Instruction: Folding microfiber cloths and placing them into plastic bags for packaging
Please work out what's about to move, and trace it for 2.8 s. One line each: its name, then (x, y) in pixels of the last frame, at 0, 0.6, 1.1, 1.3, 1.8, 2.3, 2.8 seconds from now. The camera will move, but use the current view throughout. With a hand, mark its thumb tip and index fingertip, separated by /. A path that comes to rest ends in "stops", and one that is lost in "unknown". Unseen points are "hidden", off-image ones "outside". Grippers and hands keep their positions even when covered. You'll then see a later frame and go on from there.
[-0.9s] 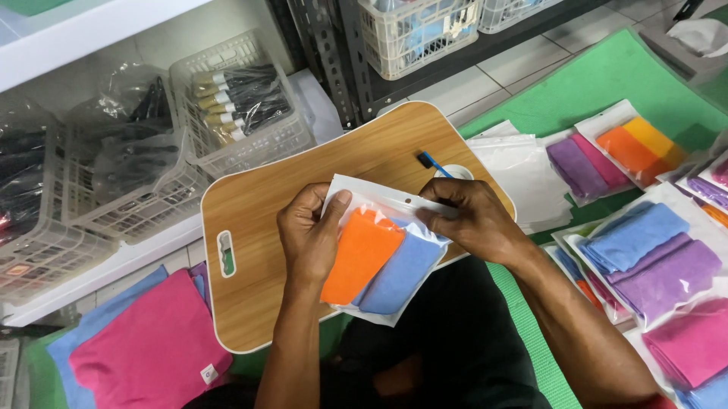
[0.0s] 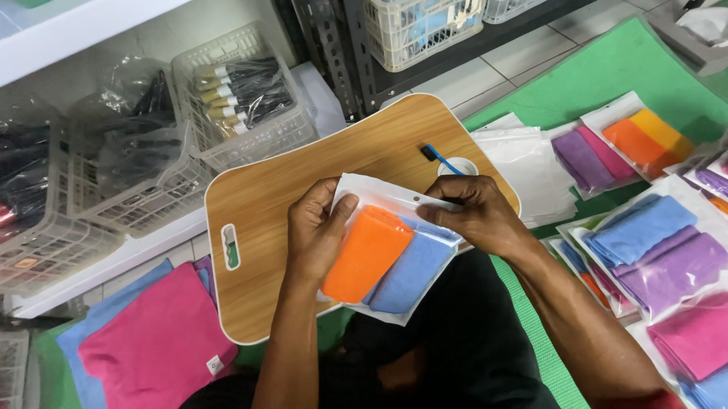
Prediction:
plastic bag with orange and blue cloths: (388, 250) (335, 284) (298, 294) (299, 297) (292, 301) (286, 305) (275, 297)
left hand: (354, 201)/(352, 178) (303, 249)/(310, 256) (256, 246)/(267, 247) (250, 245)/(263, 243) (252, 248)/(265, 251) (260, 252)/(268, 260) (231, 260)/(243, 262)
right hand: (424, 217)/(425, 219) (354, 246)/(352, 238) (310, 240)/(309, 234) (315, 239)/(313, 235) (304, 243)/(301, 242) (289, 250)/(288, 249) (285, 249)/(295, 248)

